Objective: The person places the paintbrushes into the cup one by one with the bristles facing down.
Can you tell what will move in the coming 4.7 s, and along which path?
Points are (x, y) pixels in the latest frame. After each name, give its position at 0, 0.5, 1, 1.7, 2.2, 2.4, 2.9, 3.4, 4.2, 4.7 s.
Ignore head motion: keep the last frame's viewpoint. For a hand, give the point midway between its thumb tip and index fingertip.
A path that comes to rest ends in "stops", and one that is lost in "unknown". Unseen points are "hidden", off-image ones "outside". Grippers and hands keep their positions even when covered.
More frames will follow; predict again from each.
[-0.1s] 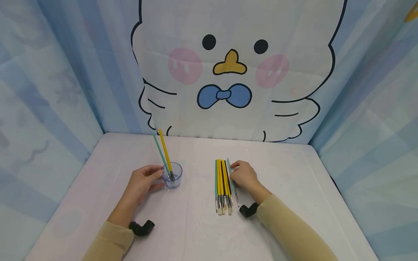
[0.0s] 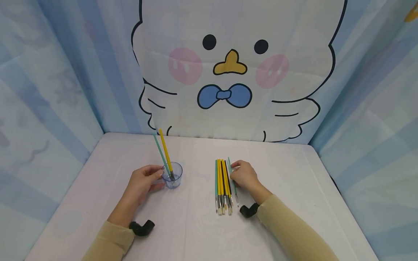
thin green paintbrush: (233, 182) (233, 180) (232, 177) (226, 173) (220, 170) (215, 169) (208, 164) (198, 157) (188, 150) (181, 150)
right hand: (233, 171) (233, 169) (232, 165) (226, 161) (220, 159) (217, 158) (210, 153) (202, 146) (192, 140) (184, 141)

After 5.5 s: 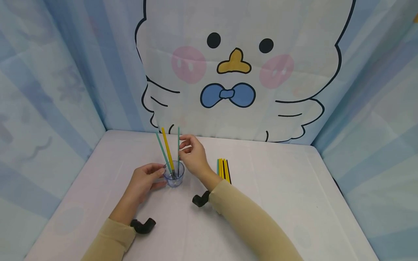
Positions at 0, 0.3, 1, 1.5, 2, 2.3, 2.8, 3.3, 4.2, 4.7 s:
right hand: (180, 145) (178, 147) (182, 150) (191, 152) (198, 154) (202, 155) (211, 157) (220, 160) (231, 167) (233, 169)

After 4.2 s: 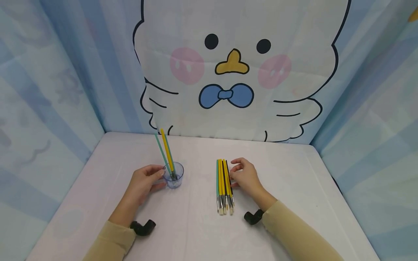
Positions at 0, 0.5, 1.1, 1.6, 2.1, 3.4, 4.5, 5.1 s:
thin black paintbrush: (230, 183) (230, 183) (230, 183) (231, 184) (231, 184) (232, 184) (227, 176) (217, 169)
right hand: (231, 167) (233, 170) (231, 172) (233, 173) (231, 173) (232, 173) (226, 164) (217, 156)

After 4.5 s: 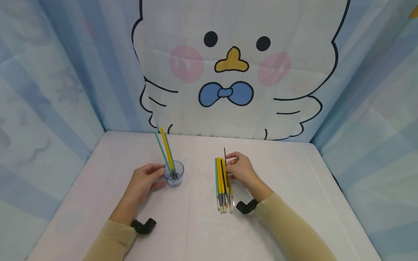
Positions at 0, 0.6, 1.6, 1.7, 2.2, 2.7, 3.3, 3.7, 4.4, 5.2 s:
thin black paintbrush: (227, 175) (217, 168) (198, 151) (197, 150) (190, 147) (182, 150) (179, 153) (177, 156) stops
right hand: (226, 162) (217, 155) (201, 141) (200, 140) (193, 137) (186, 140) (181, 144) (179, 146) (182, 151) (192, 156)

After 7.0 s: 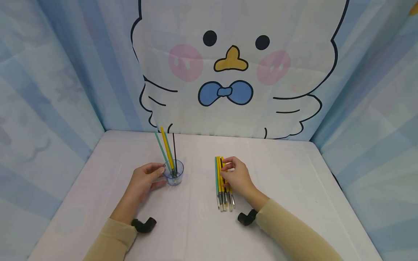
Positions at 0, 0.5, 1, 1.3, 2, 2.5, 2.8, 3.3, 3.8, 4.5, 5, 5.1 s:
yellow paintbrush: hidden (229, 183) (229, 183) (230, 183) (232, 182) (233, 181) (232, 179) (228, 174) (220, 169) (204, 161) (195, 155) (194, 153)
right hand: (222, 167) (229, 170) (229, 171) (231, 172) (231, 171) (232, 170) (231, 168) (227, 163) (221, 157) (206, 148) (199, 143) (198, 142)

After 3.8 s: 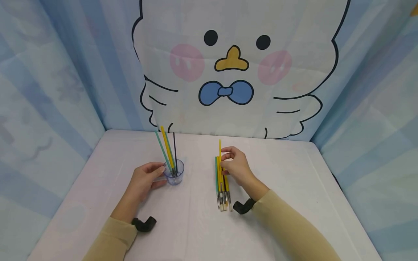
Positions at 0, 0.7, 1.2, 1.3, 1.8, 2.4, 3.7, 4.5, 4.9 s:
yellow paintbrush: (221, 168) (205, 160) (196, 155) (195, 153) (190, 146) (185, 148) (177, 154) stops
right hand: (221, 156) (207, 148) (200, 143) (199, 142) (195, 137) (189, 138) (179, 147) (189, 151) (194, 153)

